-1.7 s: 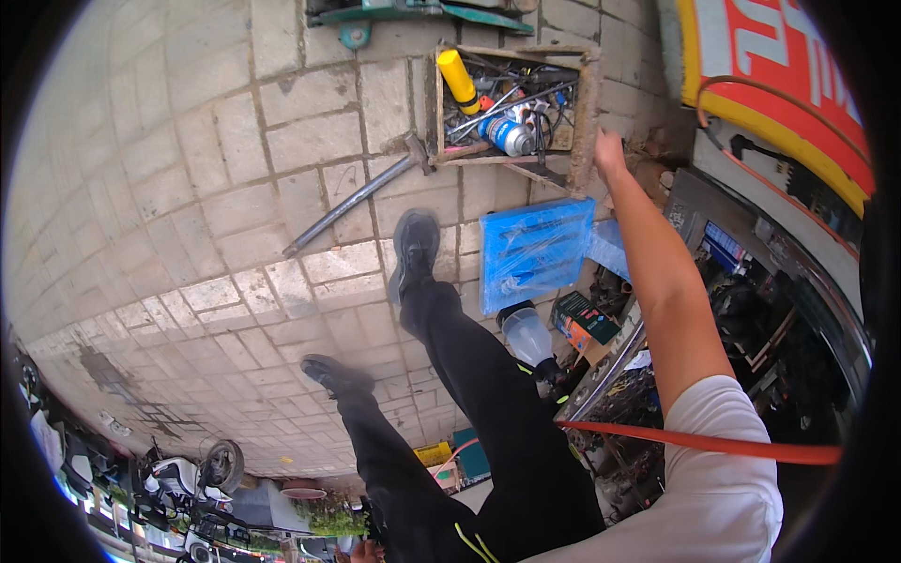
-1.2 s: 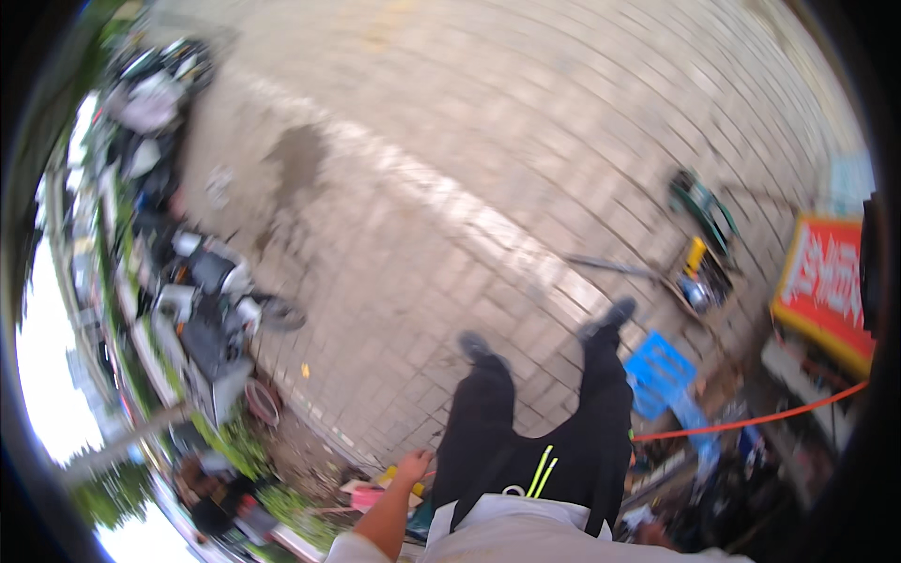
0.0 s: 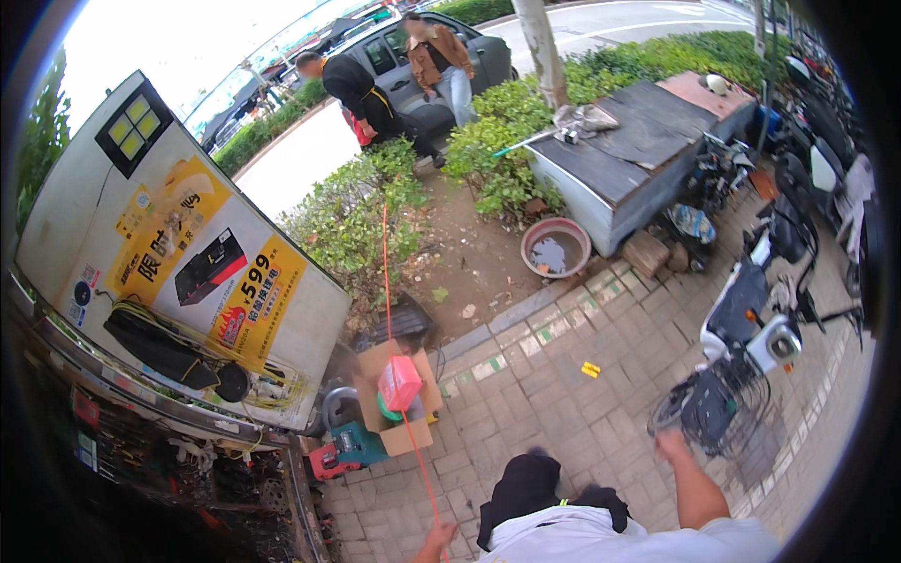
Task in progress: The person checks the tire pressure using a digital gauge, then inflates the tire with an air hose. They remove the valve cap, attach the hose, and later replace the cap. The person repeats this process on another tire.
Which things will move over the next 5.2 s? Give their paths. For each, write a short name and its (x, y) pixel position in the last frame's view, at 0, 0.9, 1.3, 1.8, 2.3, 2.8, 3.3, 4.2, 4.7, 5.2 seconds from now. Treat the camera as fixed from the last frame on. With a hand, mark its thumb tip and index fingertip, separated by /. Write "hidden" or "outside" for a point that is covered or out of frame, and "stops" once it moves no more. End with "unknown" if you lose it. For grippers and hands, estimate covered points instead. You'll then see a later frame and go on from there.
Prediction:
thin metal valve tool: hidden hidden (443, 158) (429, 129) (405, 115) (397, 120) (410, 127) (392, 154) (396, 155) (397, 148)
left hand: (459, 522)/(457, 527) (422, 305)/(422, 312) (395, 252)/(396, 257) (398, 150)/(400, 156) (401, 112)/(404, 114) (395, 119)/(397, 122) (409, 126)/(411, 128) (392, 154)/(393, 156) (395, 154)/(396, 156) (397, 147)/(397, 148)
right hand: (658, 442)/(656, 449) (525, 204)/(528, 210) (446, 156)/(447, 162) (430, 126)/(430, 130) (406, 114)/(408, 118) (409, 111)/(411, 113) (409, 122)/(411, 122) (396, 145)/(397, 151) (404, 155)/(405, 159) (411, 155)/(416, 159)

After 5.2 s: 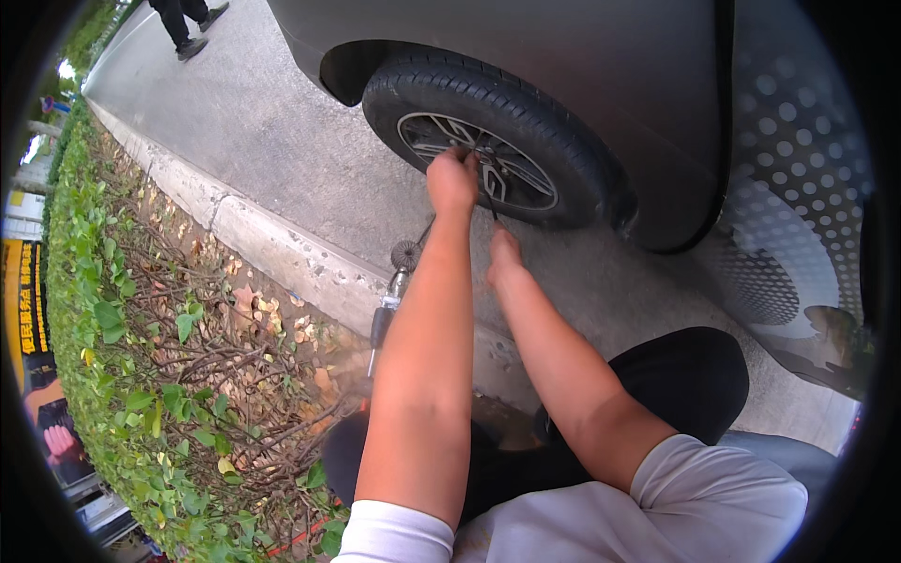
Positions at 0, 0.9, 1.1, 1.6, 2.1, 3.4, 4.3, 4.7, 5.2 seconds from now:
left hand: (474, 155)/(467, 153) (475, 149)/(467, 149) (471, 146)/(465, 145) (470, 159)/(464, 169) (469, 166)/(459, 172) (464, 165)/(459, 175) (464, 164)/(470, 170) (463, 162)/(452, 162) (462, 165)/(452, 162)
right hand: (495, 222)/(500, 235) (475, 143)/(469, 139) (477, 141)/(472, 140) (473, 145)/(471, 144) (473, 145)/(469, 147) (470, 145)/(468, 146) (474, 149)/(467, 150) (465, 144)/(468, 153) (466, 145)/(465, 145)

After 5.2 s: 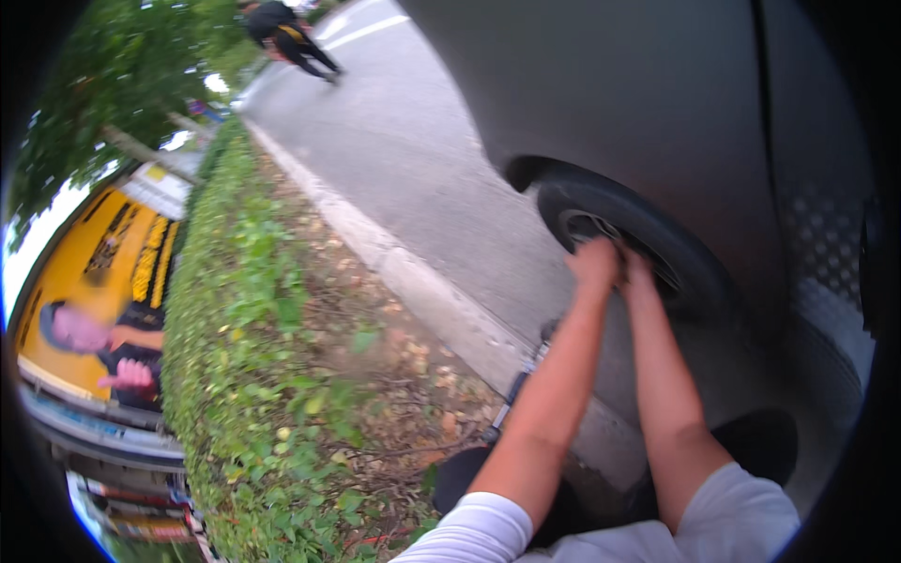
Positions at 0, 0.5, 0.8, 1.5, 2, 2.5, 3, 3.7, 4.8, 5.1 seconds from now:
left hand: (611, 258)/(603, 254) (613, 255)/(606, 252) (615, 250)/(605, 249) (615, 252)/(607, 249) (615, 248)/(608, 249) (615, 246)/(608, 251) (613, 244)/(606, 247) (612, 245)/(604, 248) (554, 338)/(547, 335) (535, 363)/(521, 348)
right hand: (615, 240)/(614, 239) (616, 237)/(615, 237) (615, 237)/(616, 235) (618, 236)/(615, 234) (619, 236)/(614, 235) (617, 234)/(615, 234) (614, 234)/(615, 235) (622, 233)/(618, 231) (659, 353)/(659, 359) (666, 350)/(673, 352)

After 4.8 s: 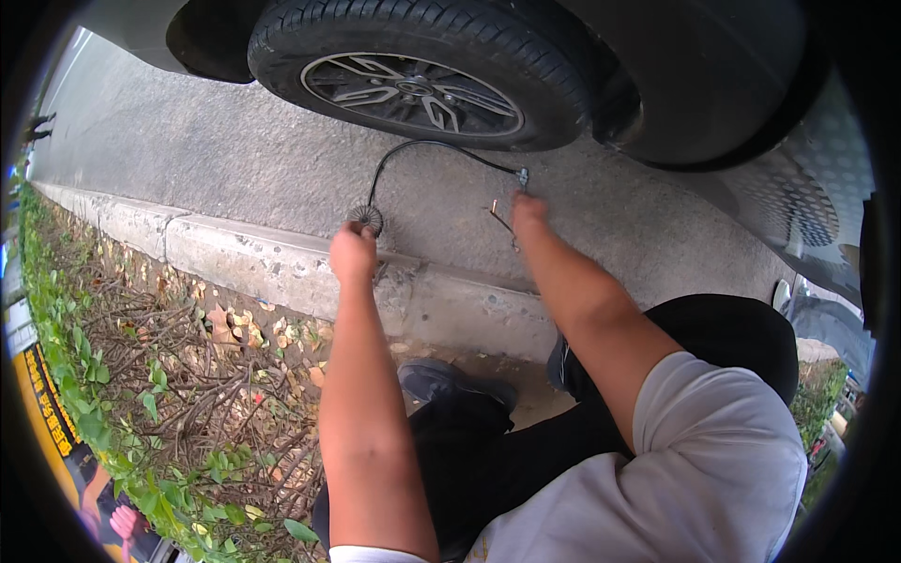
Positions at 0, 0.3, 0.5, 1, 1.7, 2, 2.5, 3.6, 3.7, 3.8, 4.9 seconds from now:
tire inflator with round gauge and short black hose: (366, 222) (365, 225) (365, 226) (353, 225) (387, 184) (393, 169) hidden (365, 224) (368, 225) (373, 226) (384, 204)
left hand: (370, 230)/(360, 229) (364, 267)/(340, 258) (368, 265)/(342, 258) (437, 148)/(424, 140) (405, 85)/(398, 85) (404, 79)/(384, 82) (390, 75)/(398, 70) (383, 262)/(347, 261) (391, 270)/(354, 267) (389, 266)/(358, 263) (399, 238)/(390, 254)
right hand: (510, 190)/(512, 196) (517, 183)/(526, 183) (524, 190)/(530, 189) (420, 171)/(433, 167) (389, 108)/(410, 78) (387, 104)/(404, 82) (388, 96)/(400, 80) (404, 133)/(410, 129) (406, 145)/(411, 144) (401, 187)/(406, 189) (387, 181)/(381, 191)

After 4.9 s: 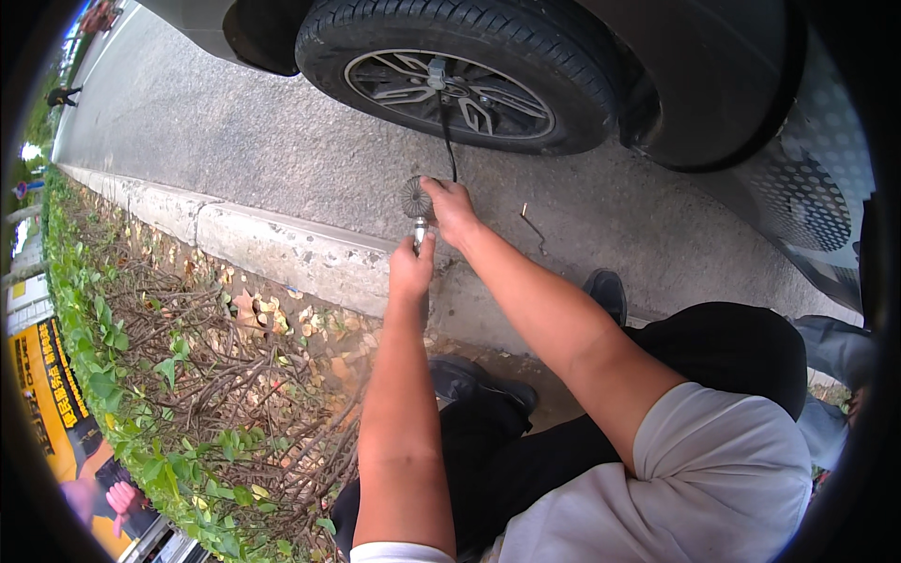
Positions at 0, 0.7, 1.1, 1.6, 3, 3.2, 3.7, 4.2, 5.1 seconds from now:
tire inflator with round gauge and short black hose: (418, 200) (421, 203) (395, 217) (382, 239) (390, 248) stops
left hand: (431, 234)/(421, 249) (433, 237)/(420, 249) (405, 249)/(391, 257) (397, 275)/(379, 282) (397, 283)/(395, 287) (397, 283)/(396, 287) (404, 280)/(398, 286) (405, 280)/(398, 287) (415, 274)/(381, 281)
right hand: (422, 178)/(416, 187) (426, 182)/(421, 193) (435, 113)/(436, 114) (430, 58)/(426, 82) (450, 52)/(446, 69) (449, 51)/(443, 73) (446, 52)/(442, 75) (447, 52)/(440, 74) (442, 57)/(437, 73)

